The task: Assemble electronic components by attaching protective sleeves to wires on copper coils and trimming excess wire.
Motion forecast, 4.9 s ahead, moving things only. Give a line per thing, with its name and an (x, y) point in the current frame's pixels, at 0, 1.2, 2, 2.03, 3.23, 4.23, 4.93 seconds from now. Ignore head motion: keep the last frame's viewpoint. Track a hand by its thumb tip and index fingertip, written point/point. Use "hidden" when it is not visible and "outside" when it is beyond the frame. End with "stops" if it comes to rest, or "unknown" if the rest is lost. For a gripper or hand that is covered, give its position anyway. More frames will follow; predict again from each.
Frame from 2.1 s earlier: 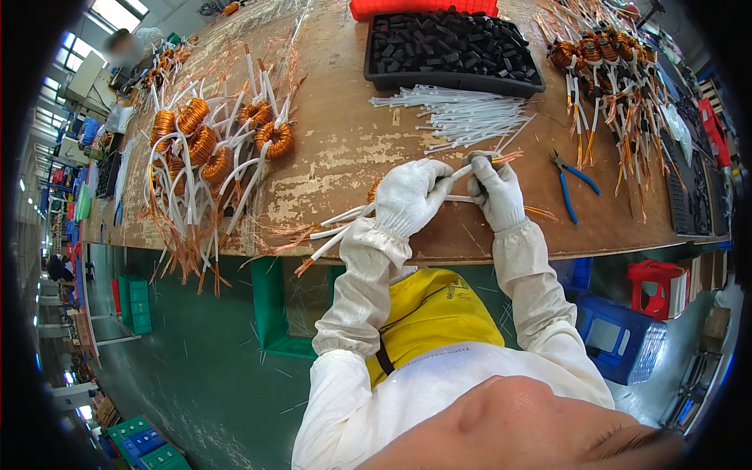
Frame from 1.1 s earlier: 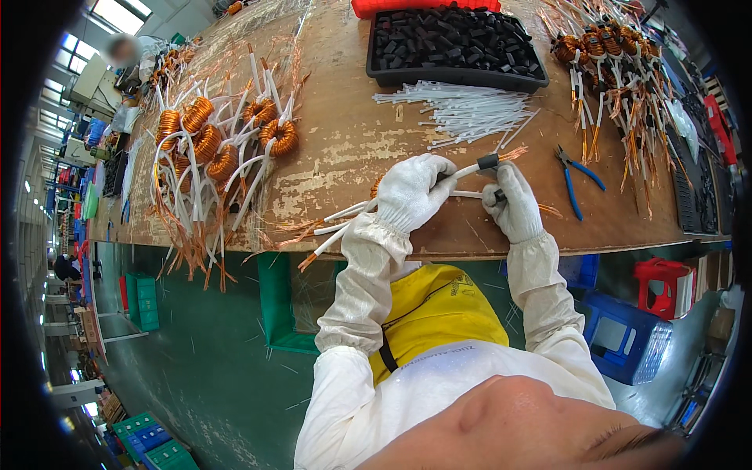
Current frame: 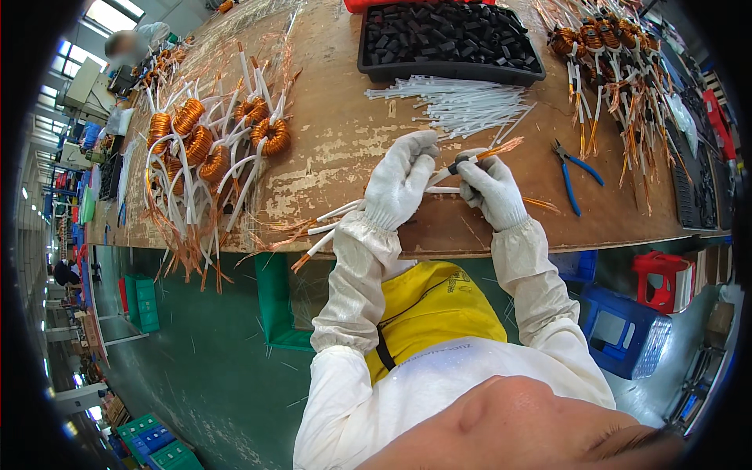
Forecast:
copper coil with white leads: (374, 194) hidden (388, 190) (391, 190) (393, 192) (388, 191) (386, 191)
black protective sleeve: (455, 168) (439, 174) (426, 177) stops
left hand: (427, 159)/(431, 137) (425, 163)/(434, 143) (534, 207)/(535, 200) (536, 211)/(537, 203) (536, 247)/(539, 242) stops
right hand: (465, 160)/(461, 162) (438, 177)/(437, 176) (550, 268)/(547, 257) (553, 264)/(550, 253) (543, 261)/(543, 250) (556, 265)/(560, 251) (546, 264)/(556, 248)

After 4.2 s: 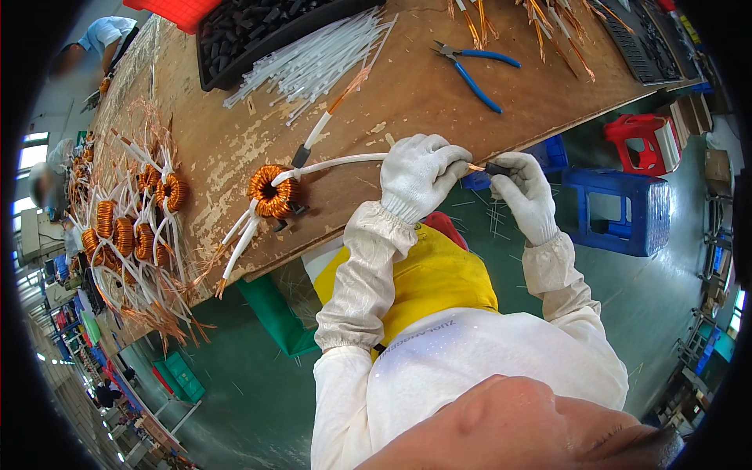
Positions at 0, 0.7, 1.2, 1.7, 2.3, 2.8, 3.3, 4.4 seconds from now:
black protective sleeve: (498, 168) (488, 168) (476, 167) (458, 149) (417, 134) (416, 128) (398, 135) hidden
left hand: (461, 166)/(465, 158) (465, 167)/(465, 157) (455, 155)/(460, 131) (400, 151)/(399, 125) (368, 147)/(366, 140) (371, 143)/(368, 139) (369, 145)/(367, 139) (367, 154)/(364, 141)
right hand: (497, 178)/(496, 159) (485, 180)/(490, 159) (473, 177)/(480, 157) (460, 159)/(466, 142) (428, 144)/(424, 122) (430, 131)/(428, 114) (414, 136)/(410, 123) (398, 146)/(400, 137)

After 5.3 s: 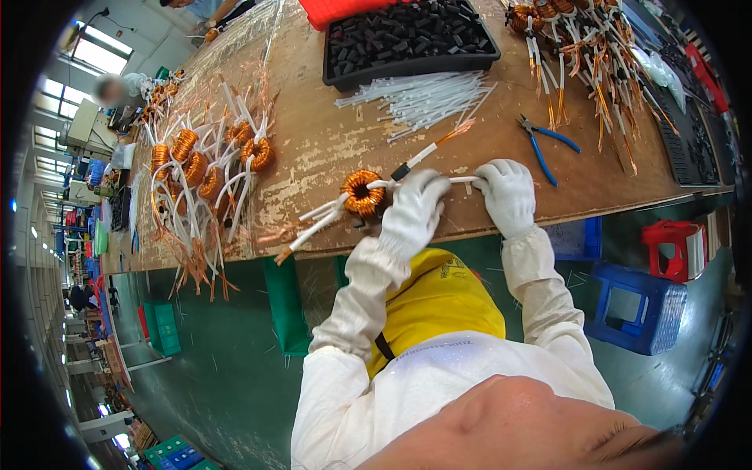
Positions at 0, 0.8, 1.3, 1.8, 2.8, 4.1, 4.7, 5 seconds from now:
white zip tie: hidden (483, 129) (450, 228) (438, 172) (418, 183) stops
left hand: (436, 200)/(442, 184) (391, 193)/(391, 173) (437, 231)/(442, 215) (415, 170)/(412, 157) (399, 163)/(403, 159) (406, 183)/(410, 173) (409, 200)/(408, 190) (411, 207)/(410, 193)
right hand: (476, 181)/(481, 174) (493, 133)/(492, 124) (454, 227)/(447, 226) (449, 183)/(448, 178) (430, 190)/(415, 180) (422, 184)/(420, 176) (431, 196)/(422, 195) (424, 196)/(411, 198)

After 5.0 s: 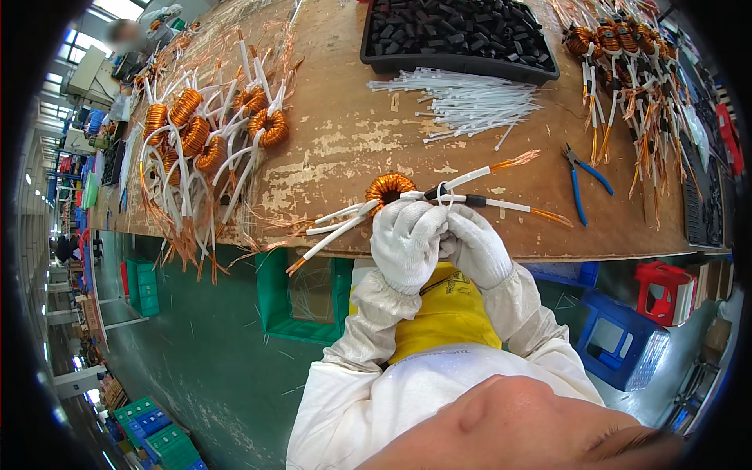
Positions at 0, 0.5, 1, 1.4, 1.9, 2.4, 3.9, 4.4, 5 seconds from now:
copper coil with white leads: (390, 196) (392, 200) (392, 200) (391, 194) (389, 198) (393, 218) (385, 214) stops
black protective sleeve: (432, 192) (432, 192) (432, 192) (432, 192) (436, 191) (434, 202) hidden hidden (441, 205)
black protective sleeve: (476, 201) (476, 201) hidden hidden hidden (474, 185) (475, 177) stops
white zip tie: (447, 197) (457, 216) (454, 215) (458, 223) (463, 219) (439, 168) (441, 155) stops
white zip tie: hidden hidden hidden hidden hidden hidden hidden (467, 207) (486, 261)
left hand: (440, 223)/(444, 210) (456, 252)/(462, 245) (428, 225)/(436, 233) (411, 242)/(392, 205) (387, 229)/(384, 193) (382, 188)/(367, 188) (437, 202)/(438, 189) (444, 218)/(450, 203) (445, 236)/(444, 232)
right hand: (454, 212)/(439, 211) (457, 192)/(444, 196) (455, 190)/(448, 193) (469, 204)/(463, 187) (470, 212)/(467, 185) (483, 188)/(485, 171) (489, 103)/(489, 95) (491, 207)/(490, 198) (527, 222)/(527, 204)

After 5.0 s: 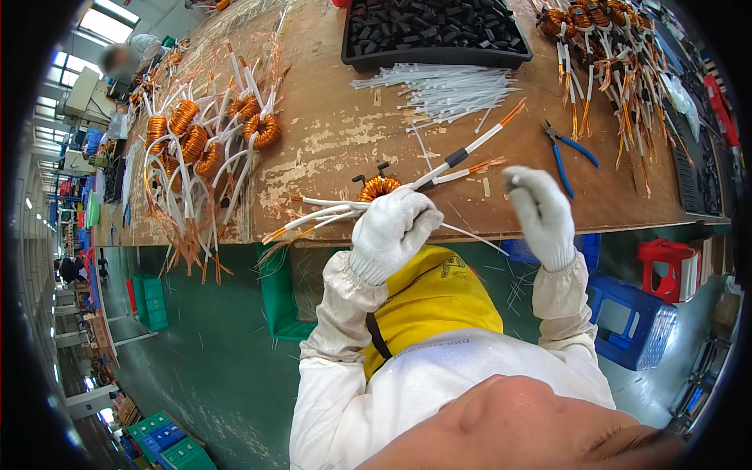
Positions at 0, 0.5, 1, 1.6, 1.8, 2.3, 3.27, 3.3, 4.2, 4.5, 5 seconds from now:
copper coil with white leads: (380, 197) (389, 211) (391, 209) (391, 208) (391, 208) (387, 210) (379, 201) (379, 201) (383, 207) (383, 207) (391, 203)
white zip tie: (474, 236) (458, 181) (448, 167) (446, 163) (446, 164) (452, 164) (445, 172) (446, 173) (448, 190) (447, 187) (456, 200)
white zip tie: hidden hidden (483, 225) (475, 226) (475, 227) (474, 225) (465, 258) (466, 258) hidden hidden (472, 236)
left hand: (432, 215)/(430, 211) (423, 155)/(424, 141) (432, 151)/(441, 159) (428, 149)/(443, 167) (431, 151)/(444, 169) (443, 173)/(448, 173) (453, 206)/(459, 189) (453, 207)/(459, 191) (466, 240)/(474, 225) (459, 224)/(465, 219) (404, 184)/(406, 170)
right hand: (511, 196)/(508, 178) (467, 197)/(471, 187) (460, 191)/(448, 184) (452, 183)/(454, 189) (451, 184)/(453, 190) (452, 183)/(450, 187) (458, 192)/(446, 196) (458, 193)/(447, 196) (451, 178)/(439, 181) (451, 178)/(441, 180) (471, 164)/(459, 164)

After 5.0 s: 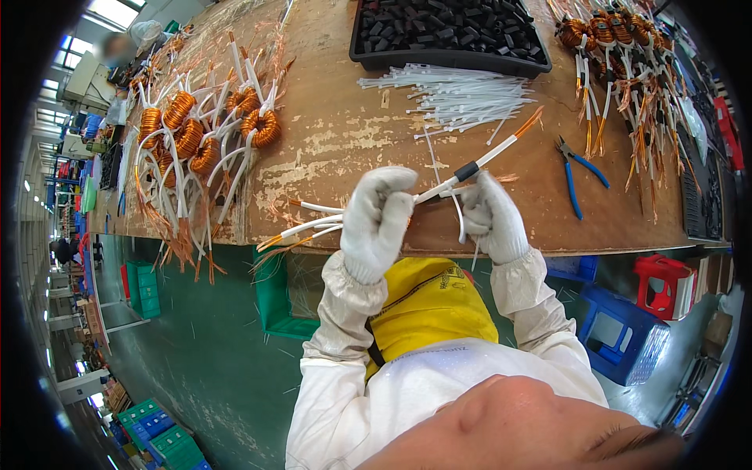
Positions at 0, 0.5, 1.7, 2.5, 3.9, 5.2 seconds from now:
copper coil with white leads: (394, 211) (385, 212) (378, 202) (377, 203) (380, 210) (384, 215)
white zip tie: (476, 253) (471, 242) (486, 177) (476, 171) (469, 169) (472, 187)
left hand: (410, 198)/(413, 183) (424, 190)/(426, 186) (466, 177)/(460, 164) (464, 179)/(468, 154) (474, 183)/(477, 175) (468, 222)/(478, 217)
right hand: (480, 178)/(468, 177) (475, 171)/(468, 173) (493, 186)/(490, 184) (490, 180)/(484, 189) (492, 180)/(480, 180) (478, 184)/(473, 175)

